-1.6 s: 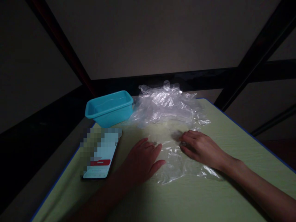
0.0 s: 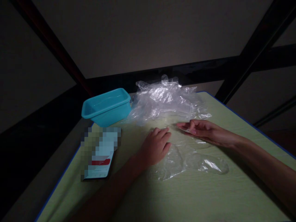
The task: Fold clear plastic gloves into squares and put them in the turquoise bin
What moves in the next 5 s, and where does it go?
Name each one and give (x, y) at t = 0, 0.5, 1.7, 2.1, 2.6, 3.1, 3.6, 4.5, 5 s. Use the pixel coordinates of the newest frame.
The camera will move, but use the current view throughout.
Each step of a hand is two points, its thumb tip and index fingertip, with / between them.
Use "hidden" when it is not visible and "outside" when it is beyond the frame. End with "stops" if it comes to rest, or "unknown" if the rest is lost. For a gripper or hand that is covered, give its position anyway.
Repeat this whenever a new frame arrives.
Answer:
clear plastic glove: (179, 152) (179, 152) (179, 152) (179, 152) (179, 152) (179, 152) (179, 152) (177, 156) (174, 158)
left hand: (170, 144)/(171, 136) (169, 143)/(170, 137) (167, 143)/(169, 133) (167, 143)/(168, 130) (167, 143)/(169, 130) (167, 143)/(168, 130) (167, 143)/(169, 131) (163, 145)/(167, 136) (155, 144)/(160, 134)
right hand: (189, 131)/(195, 134) (190, 137)/(194, 140) (181, 147)/(174, 132) (181, 143)/(177, 131) (182, 141)/(177, 128) (183, 142)/(178, 130) (194, 127)/(187, 126) (196, 130)/(188, 132) (198, 129)/(184, 128)

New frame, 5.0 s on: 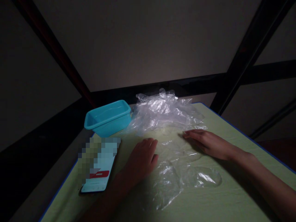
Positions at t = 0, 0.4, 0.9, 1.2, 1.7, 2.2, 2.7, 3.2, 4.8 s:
clear plastic glove: (172, 170) (172, 170) (173, 171) (173, 173) (179, 174) (177, 176) (175, 174) (174, 173) (172, 182)
left hand: (154, 155)/(158, 144) (155, 162)/(154, 160) (151, 152)/(157, 148) (152, 151)/(156, 153) (159, 166)/(164, 162) (152, 155)/(161, 146) (153, 153)/(159, 142) (158, 157)/(162, 144) (150, 180)/(160, 175)
right hand: (194, 140)/(181, 138) (194, 139)/(182, 136) (197, 144)/(184, 144) (195, 143)/(187, 146) (199, 137)/(188, 136) (196, 137)/(186, 134) (194, 137)/(184, 135) (194, 139)/(183, 136) unknown

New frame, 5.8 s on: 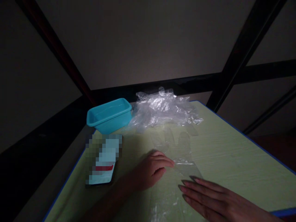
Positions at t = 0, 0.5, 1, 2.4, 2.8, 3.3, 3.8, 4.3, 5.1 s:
clear plastic glove: (173, 173) (173, 173) (175, 148) (171, 147) stops
left hand: (166, 170)/(177, 170) (168, 167)/(176, 164) (157, 144)/(175, 161) (154, 157)/(150, 139) (149, 165)/(151, 144) (152, 167)/(152, 144) (153, 163)/(152, 147) stops
right hand: (205, 219)/(182, 201) (204, 195)/(183, 186) (187, 137)/(181, 146) (189, 154)/(188, 141) (193, 161)/(190, 143) (192, 159)/(190, 142) (190, 157)/(189, 144) stops

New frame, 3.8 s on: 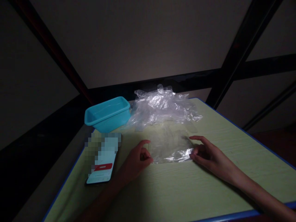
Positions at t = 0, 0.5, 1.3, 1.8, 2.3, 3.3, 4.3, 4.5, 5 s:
left hand: (152, 160)/(151, 144) (151, 160)/(151, 144) (151, 161)/(151, 144) (151, 161)/(151, 144) (151, 158)/(151, 143) (172, 169)/(168, 147) (173, 181)/(174, 157) (175, 184)/(176, 159) unknown
right hand: (189, 153)/(188, 141) (189, 154)/(186, 141) (189, 154)/(186, 142) (189, 155)/(187, 142) (190, 155)/(189, 147) (170, 168)/(165, 145) (179, 131)/(181, 128) (177, 132)/(178, 127) (178, 131)/(176, 126)

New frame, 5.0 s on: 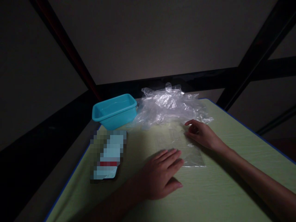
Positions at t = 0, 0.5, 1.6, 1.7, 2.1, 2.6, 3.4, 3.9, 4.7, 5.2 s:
right hand: (186, 133)/(184, 127) (191, 135)/(186, 128) (179, 162)/(169, 146) (178, 162)/(170, 145) (184, 167)/(177, 144) (181, 149)/(174, 134) (178, 156)/(178, 137) (195, 147)/(188, 138) (199, 173)/(191, 165) (207, 168)/(191, 165)

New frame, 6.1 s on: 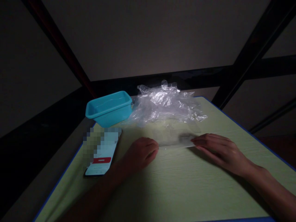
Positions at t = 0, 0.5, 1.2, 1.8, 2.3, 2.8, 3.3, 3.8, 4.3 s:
clear plastic glove: (174, 137) (182, 151) (173, 162) (173, 161) (172, 160) (177, 159) (171, 172) (172, 173) (178, 165)
left hand: (156, 149)/(158, 153) (155, 147)/(161, 150) (156, 140)/(152, 144) (154, 141)/(152, 144) (155, 140)/(151, 143) (145, 133)/(144, 133) (151, 141)/(153, 143) (158, 152)/(161, 157) (157, 151)/(160, 154)
right hand: (199, 149)/(191, 149) (212, 146)/(207, 149) (187, 144)/(185, 139) (186, 146)/(186, 138) (184, 144)/(183, 137) (191, 147)/(189, 147) (201, 180)/(189, 176) (194, 167)/(176, 166) (201, 168)/(182, 161)

